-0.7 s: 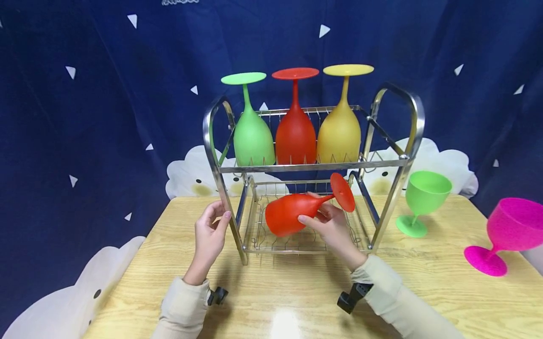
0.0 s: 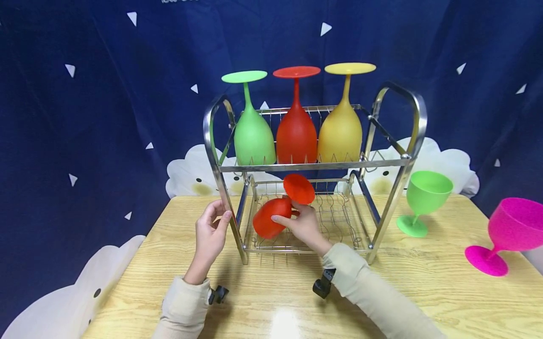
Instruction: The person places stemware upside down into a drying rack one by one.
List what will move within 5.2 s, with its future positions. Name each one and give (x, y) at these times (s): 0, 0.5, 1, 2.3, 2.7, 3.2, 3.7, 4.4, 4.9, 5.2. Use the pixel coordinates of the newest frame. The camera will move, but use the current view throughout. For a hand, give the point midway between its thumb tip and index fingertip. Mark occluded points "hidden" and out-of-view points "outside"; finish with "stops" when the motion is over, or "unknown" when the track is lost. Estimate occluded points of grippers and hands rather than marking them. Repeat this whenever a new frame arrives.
red plastic wine glass: (278, 210) (271, 216) (265, 217) stops
right hand: (279, 208) (269, 213) (266, 213) (293, 217) (309, 226) (331, 241) (364, 239) (409, 224) (436, 214) (441, 205)

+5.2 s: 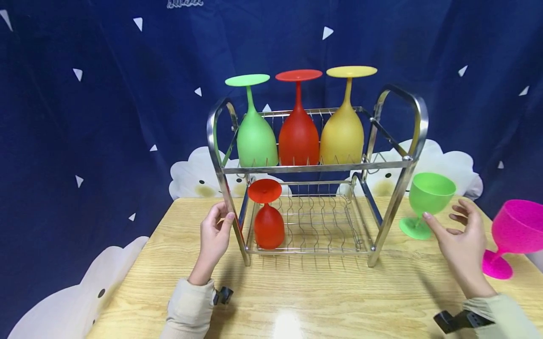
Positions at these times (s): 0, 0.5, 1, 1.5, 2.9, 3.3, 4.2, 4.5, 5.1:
green plastic wine glass: (427, 202) (427, 202) (428, 198) (433, 200) (444, 230) (445, 234) (412, 252) (381, 254) (351, 256)
right hand: (444, 207) (443, 194) (437, 187) (440, 186) (454, 212) (457, 218) (422, 235) (389, 239) (354, 245)

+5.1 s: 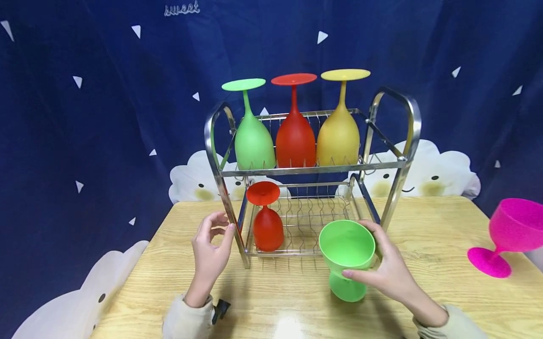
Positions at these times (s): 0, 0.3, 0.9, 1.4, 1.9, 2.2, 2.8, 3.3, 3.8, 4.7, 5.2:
green plastic wine glass: (347, 256) (337, 257) (322, 261) (320, 260) (319, 261) (313, 258) (303, 241) (312, 237) (319, 238) (325, 238) (338, 236)
left hand: (233, 220) (271, 231) (314, 250) (320, 255) (306, 251) (292, 247) (270, 234) (279, 234) (290, 237) (286, 237) (257, 238)
right hand: (352, 245) (338, 248) (320, 259) (316, 261) (336, 255) (354, 250) (363, 250) (337, 244) (331, 236) (336, 236) (345, 236)

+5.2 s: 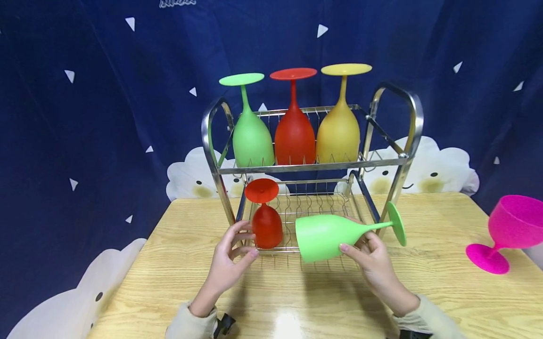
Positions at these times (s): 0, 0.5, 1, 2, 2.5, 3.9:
green plastic wine glass: (338, 234) (334, 233) (329, 222) (316, 216) (308, 216) (306, 215)
left hand: (256, 236) (231, 226) (234, 218) stops
right hand: (345, 234) (341, 231) (332, 220) (318, 214) (311, 213) (337, 228)

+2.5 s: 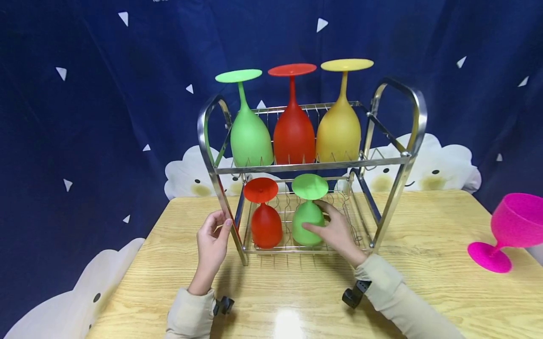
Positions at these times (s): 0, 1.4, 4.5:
right hand: (310, 212) (337, 228) (521, 213)

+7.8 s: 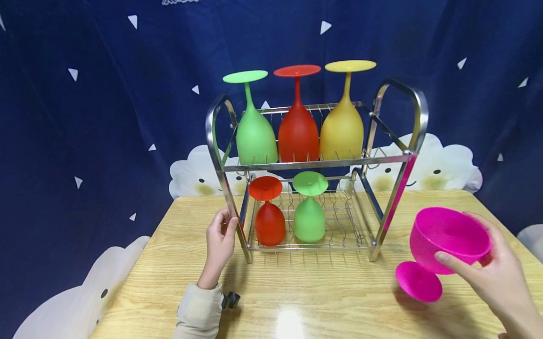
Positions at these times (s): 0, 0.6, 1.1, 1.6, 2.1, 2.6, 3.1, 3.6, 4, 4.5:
pink plastic wine glass: (443, 250) (392, 255) (359, 263) (344, 257) (328, 256) (323, 257) (325, 256) (315, 247) (312, 236) (320, 233)
left hand: (239, 215) (239, 215) (236, 215) (271, 235) (312, 242) (325, 248) (311, 246) (285, 238) (277, 231) (284, 230)
right hand: (452, 232) (399, 240) (361, 247) (343, 248) (326, 255) (320, 258) (335, 251) (376, 235) (368, 237) (345, 230)

